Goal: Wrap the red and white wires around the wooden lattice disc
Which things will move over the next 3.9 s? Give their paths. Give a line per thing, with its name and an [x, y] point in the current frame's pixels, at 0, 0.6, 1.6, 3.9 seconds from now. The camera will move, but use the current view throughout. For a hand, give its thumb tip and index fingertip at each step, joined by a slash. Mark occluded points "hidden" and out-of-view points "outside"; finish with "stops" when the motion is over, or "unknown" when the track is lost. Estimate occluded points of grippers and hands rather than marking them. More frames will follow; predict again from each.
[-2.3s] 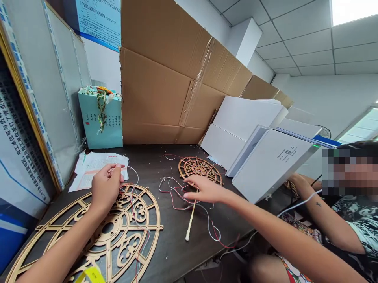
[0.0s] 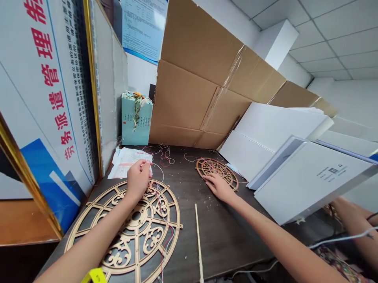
red and white wires: [160, 197] [168, 199] [176, 204] [223, 222]
thin wooden stick: [198, 240] [200, 243] [222, 193] [222, 193]
left hand: [151, 162]/[153, 166] [169, 167]/[170, 165] [179, 177]/[180, 174] [212, 230]/[212, 255]
right hand: [207, 183]/[203, 178] [195, 222]/[205, 229] [178, 184]/[177, 183] [210, 183]/[208, 195]

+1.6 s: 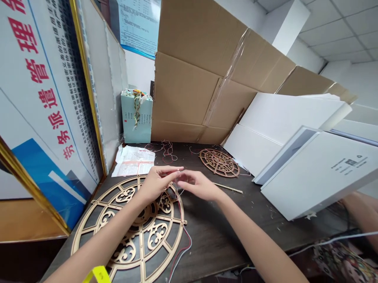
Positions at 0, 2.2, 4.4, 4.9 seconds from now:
red and white wires: [179, 200] [228, 218] [222, 203] [220, 198]
left hand: [181, 173]/[182, 171] [216, 227]/[216, 253] unknown
right hand: [181, 181]/[180, 179] [214, 179]/[212, 191] [172, 233]/[173, 236] [173, 224]/[175, 224]

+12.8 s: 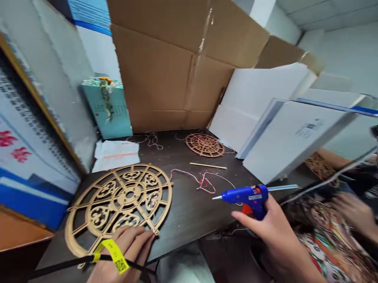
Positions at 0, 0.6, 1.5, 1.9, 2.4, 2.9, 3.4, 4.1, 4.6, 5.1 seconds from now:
blue hot glue gun: [247, 197] [185, 205] [182, 207] [182, 205] [180, 207] [180, 207] [180, 208] [181, 207] [181, 202] [179, 202]
right hand: [233, 208]/[244, 196] [191, 217]/[188, 203] [190, 216]/[187, 205] [190, 215]/[187, 201] [190, 216]/[185, 201] [190, 216]/[187, 206] [190, 214]/[186, 206] [190, 214]/[186, 200] [188, 210]/[187, 202] [188, 210]/[186, 200]

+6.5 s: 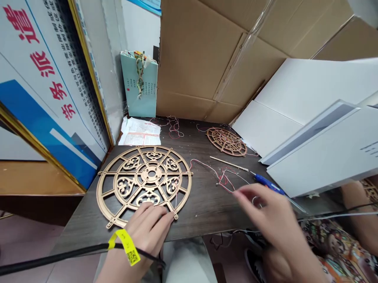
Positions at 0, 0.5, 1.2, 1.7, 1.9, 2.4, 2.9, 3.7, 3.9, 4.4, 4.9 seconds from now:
left hand: [166, 219]/[176, 218] [168, 219]/[175, 217] [169, 211]/[174, 214] [169, 211]/[173, 216] [169, 211]/[173, 216] [169, 211]/[173, 216] [169, 216]/[175, 216] [168, 215]/[177, 212] stops
right hand: [239, 194]/[241, 200] [178, 211]/[174, 215] [178, 209]/[175, 215] [180, 211]/[177, 216] [180, 211]/[178, 216] [181, 212]/[179, 216] [179, 208]/[179, 215] [183, 208]/[186, 214] [183, 208]/[188, 213] [182, 204]/[189, 212] [186, 209]/[183, 211]

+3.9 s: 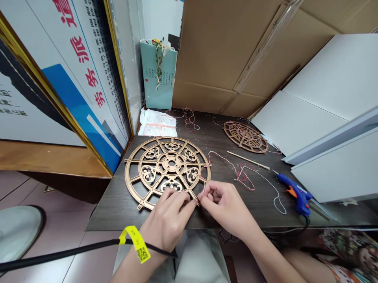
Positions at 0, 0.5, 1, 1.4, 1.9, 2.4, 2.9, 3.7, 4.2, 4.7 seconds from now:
left hand: [188, 204]/[197, 202] [188, 204]/[197, 201] [187, 206]/[198, 202] [189, 210]/[198, 204] [189, 217]/[199, 210] [182, 217]/[197, 211] [184, 222]/[199, 214] [183, 220]/[196, 215] [175, 222]/[193, 218] [174, 218]/[191, 216]
right hand: [202, 199]/[206, 204] [200, 195]/[207, 204] [204, 200]/[201, 201] [202, 204]/[201, 204] [202, 207]/[201, 208] [205, 210]/[202, 213] [202, 211]/[201, 215] [199, 213]/[197, 218] [196, 219]/[196, 219] [196, 219]/[194, 219]

